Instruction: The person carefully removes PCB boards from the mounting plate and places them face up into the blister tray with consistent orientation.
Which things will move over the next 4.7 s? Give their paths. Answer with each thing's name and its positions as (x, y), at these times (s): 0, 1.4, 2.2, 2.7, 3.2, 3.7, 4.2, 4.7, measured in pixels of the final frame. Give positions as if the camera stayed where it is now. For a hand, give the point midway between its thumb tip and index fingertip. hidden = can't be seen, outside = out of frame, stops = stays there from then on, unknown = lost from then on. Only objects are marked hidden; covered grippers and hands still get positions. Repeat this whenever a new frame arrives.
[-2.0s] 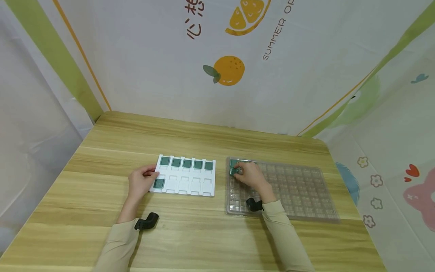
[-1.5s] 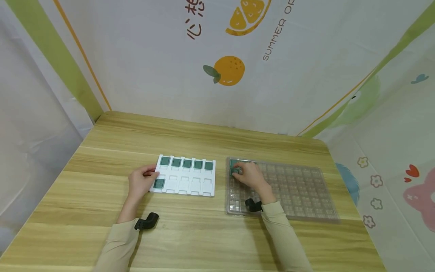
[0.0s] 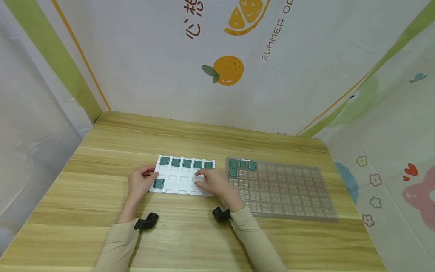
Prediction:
green square PCB: (158, 184) (158, 184) (159, 183) (163, 182) (173, 179) (187, 175) (199, 174) (214, 174)
right hand: (192, 179) (157, 184) (156, 184) (160, 182) (171, 180) (184, 177) (197, 176) (212, 175)

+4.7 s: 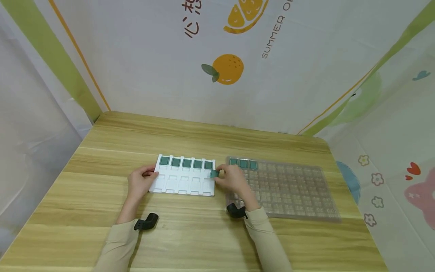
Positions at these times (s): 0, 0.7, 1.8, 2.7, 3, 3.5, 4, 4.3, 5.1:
green square PCB: (214, 174) (240, 172) (243, 173) stops
right hand: (212, 175) (238, 174) (241, 173) (238, 173) (240, 173) (241, 172) (242, 170) (239, 166) (213, 164)

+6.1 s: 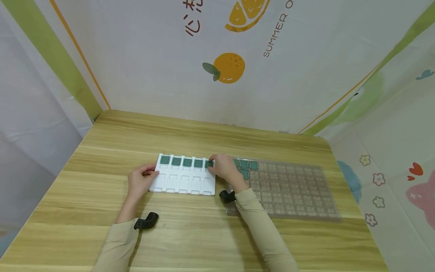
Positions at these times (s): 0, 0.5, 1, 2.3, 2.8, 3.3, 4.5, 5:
green square PCB: (209, 164) (210, 163) (217, 161) (244, 166) (254, 169) (255, 173) (255, 173) hidden
right hand: (205, 165) (206, 164) (213, 163) (237, 168) (248, 170) (251, 174) (250, 173) (240, 168)

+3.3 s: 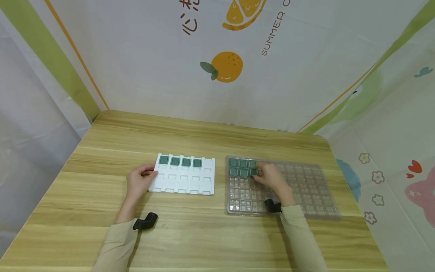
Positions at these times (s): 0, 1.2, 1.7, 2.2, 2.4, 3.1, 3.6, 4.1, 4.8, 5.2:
right hand: (251, 173) (249, 172) (239, 167) (230, 165) (227, 164) (215, 163) (205, 163) (198, 162) stops

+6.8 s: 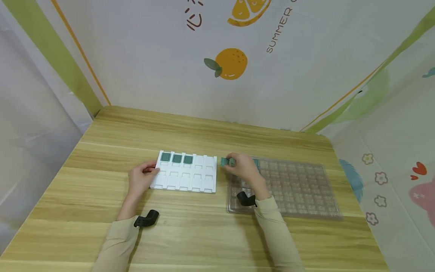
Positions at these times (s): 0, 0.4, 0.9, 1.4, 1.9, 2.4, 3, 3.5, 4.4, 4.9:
green square PCB: (225, 162) (233, 166) (236, 176) (236, 178) stops
right hand: (222, 163) (230, 168) (234, 177) (234, 181) (234, 181) (234, 179) (220, 170) (205, 165) (187, 161) (185, 161)

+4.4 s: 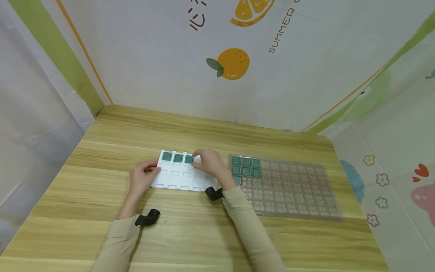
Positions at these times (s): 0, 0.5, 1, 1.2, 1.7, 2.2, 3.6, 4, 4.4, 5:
green square PCB: (189, 159) (189, 159) (189, 158) (189, 158) (190, 158) (195, 158) (222, 163) (232, 166) (242, 170) (248, 179)
right hand: (189, 161) (186, 160) (187, 160) (186, 160) (187, 159) (192, 159) (218, 165) (228, 167) (238, 171) (246, 180)

